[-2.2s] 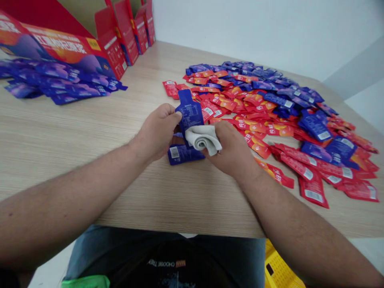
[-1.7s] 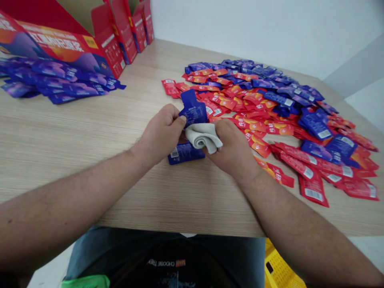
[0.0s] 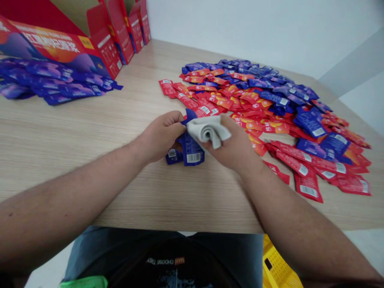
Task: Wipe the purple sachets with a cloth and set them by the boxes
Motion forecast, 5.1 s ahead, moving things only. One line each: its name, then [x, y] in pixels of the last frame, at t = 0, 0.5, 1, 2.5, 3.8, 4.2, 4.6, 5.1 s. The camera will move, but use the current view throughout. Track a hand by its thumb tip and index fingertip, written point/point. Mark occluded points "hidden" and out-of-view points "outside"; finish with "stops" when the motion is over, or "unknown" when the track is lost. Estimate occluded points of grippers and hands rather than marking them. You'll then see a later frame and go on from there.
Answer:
rolled white cloth: [208, 131] [188, 162] [215, 126] hidden [223, 119] [216, 125] [208, 131] [198, 143]
purple sachet: [192, 142] [186, 132] [152, 121] hidden hidden hidden hidden hidden
purple sachet: hidden hidden [170, 131] [170, 131] [183, 112] [190, 142] [192, 141] [191, 133]
left hand: [186, 132]/[182, 128] [182, 127]/[177, 124] [144, 107]/[137, 108] [100, 103]/[103, 104] [172, 116]/[172, 116] [189, 134]/[187, 138] [192, 137]/[188, 138] [189, 134]/[184, 135]
right hand: [201, 137]/[201, 125] [192, 161]/[187, 154] [205, 130]/[206, 124] unknown

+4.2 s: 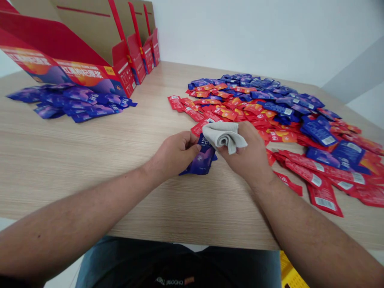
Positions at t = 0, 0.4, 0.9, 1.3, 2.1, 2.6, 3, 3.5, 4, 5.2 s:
rolled white cloth: [224, 137] [216, 143] [207, 154] [223, 135] [223, 135] [199, 169] [207, 154] [207, 157] [220, 145] [219, 143]
purple sachet: [203, 155] [204, 155] [204, 148] [204, 150] [208, 159] [205, 142] [202, 135] [195, 124] [199, 136] [191, 138]
left hand: [198, 146]/[197, 149] [201, 148]/[198, 150] [199, 146]/[194, 147] [199, 147]/[193, 149] [199, 157]/[193, 156] [197, 144]/[190, 142] [193, 138]/[186, 137] [190, 131]/[185, 125] [192, 138]/[188, 132] [190, 132]/[186, 131]
right hand: [216, 141]/[219, 135] [211, 150]/[213, 143] [209, 152]/[208, 141] [212, 146]/[211, 135] [213, 142]/[214, 132] [204, 164]/[201, 155] [205, 160]/[202, 150] [207, 160]/[205, 150] [208, 154]/[208, 142] [210, 147]/[208, 137]

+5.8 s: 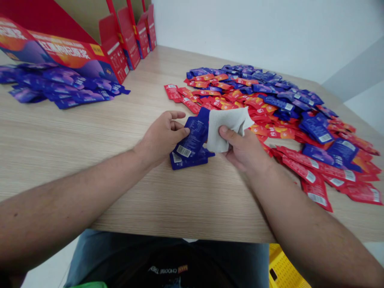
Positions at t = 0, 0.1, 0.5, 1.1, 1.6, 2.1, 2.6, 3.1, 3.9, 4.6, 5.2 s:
rolled white cloth: [227, 128] [231, 129] [213, 138] [220, 130] [220, 131] [222, 130] [218, 132] [192, 162] [189, 164] [223, 129] [218, 132]
purple sachet: [193, 136] [194, 140] [199, 141] [198, 145] [195, 149] [197, 157] [196, 158] [193, 135] [192, 128] [195, 143] [191, 151]
left hand: [191, 132]/[189, 121] [194, 133]/[195, 131] [197, 136]/[192, 137] [196, 139]/[191, 140] [194, 142]/[189, 144] [196, 149]/[190, 149] [197, 149]/[190, 149] [189, 130]/[184, 130] [185, 123]/[181, 124] [195, 134]/[189, 133] [195, 137]/[191, 136]
right hand: [217, 127]/[214, 121] [213, 132]/[213, 120] [205, 146]/[207, 139] [209, 139]/[210, 130] [209, 138]/[210, 129] [209, 136]/[210, 127] [208, 141]/[208, 131] [198, 164]/[192, 154] [196, 162]/[191, 151] [211, 139]/[210, 127] [205, 142]/[208, 130]

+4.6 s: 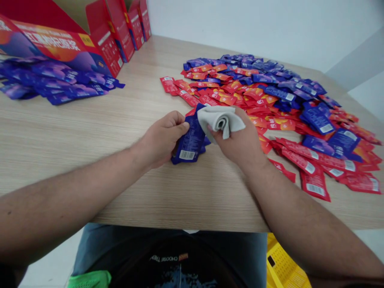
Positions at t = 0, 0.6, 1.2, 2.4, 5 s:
rolled white cloth: [220, 122] [215, 125] [202, 136] [205, 132] [221, 122]
purple sachet: [192, 137] [188, 145] [187, 132] [188, 133] outside
left hand: [192, 127]/[185, 126] [192, 131]/[187, 129] [186, 122]/[180, 122] [186, 123]/[182, 124] unknown
right hand: [208, 133]/[207, 120] [202, 135]/[204, 123] [197, 145]/[195, 133] [196, 145]/[195, 133] [210, 126]/[210, 114]

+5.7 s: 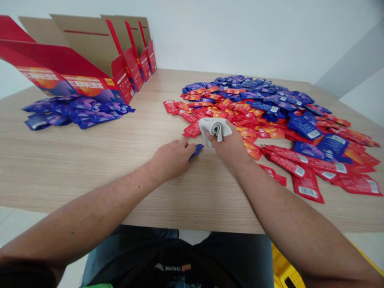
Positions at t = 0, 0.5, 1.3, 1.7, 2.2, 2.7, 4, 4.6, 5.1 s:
rolled white cloth: [214, 130] [220, 126] [202, 140] [206, 136] [200, 144] [199, 145] [201, 143] [201, 142] [191, 155]
purple sachet: [195, 152] [188, 142] [187, 156] [189, 157] [186, 158] [185, 160] [185, 158] [187, 157] [189, 150]
left hand: [187, 159]/[191, 154] [181, 143]/[179, 144] [190, 147]/[186, 145] [189, 148]/[187, 148] [190, 148]/[186, 146] [190, 148]/[185, 145] [189, 147]/[185, 145] [191, 146]/[186, 145] [192, 145]/[187, 145]
right hand: [207, 132]/[209, 123] [209, 129]/[210, 119] [198, 146]/[200, 141] [199, 144]/[200, 139] [196, 148]/[198, 142] [196, 146]/[197, 140] [195, 147]/[196, 141] [196, 147]/[196, 140] [194, 157]/[193, 151]

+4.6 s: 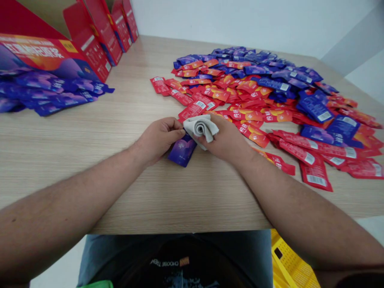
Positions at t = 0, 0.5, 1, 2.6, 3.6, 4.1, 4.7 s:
rolled white cloth: [200, 129] [189, 145] [189, 146] [185, 156] [186, 159] [185, 149] [192, 138]
purple sachet: [184, 148] [186, 140] [186, 134] [185, 134] [181, 135] [180, 130] [182, 140]
left hand: [188, 135]/[182, 134] [189, 133]/[183, 134] [183, 130]/[180, 132] [180, 130]/[178, 131] [179, 128]/[176, 127] [178, 126]/[175, 125] [182, 131]/[179, 128]
right hand: [194, 135]/[194, 127] [192, 148]/[191, 141] [192, 150]/[189, 143] [189, 156]/[186, 149] [190, 158]/[185, 151] [190, 150]/[186, 143] [192, 145]/[192, 138]

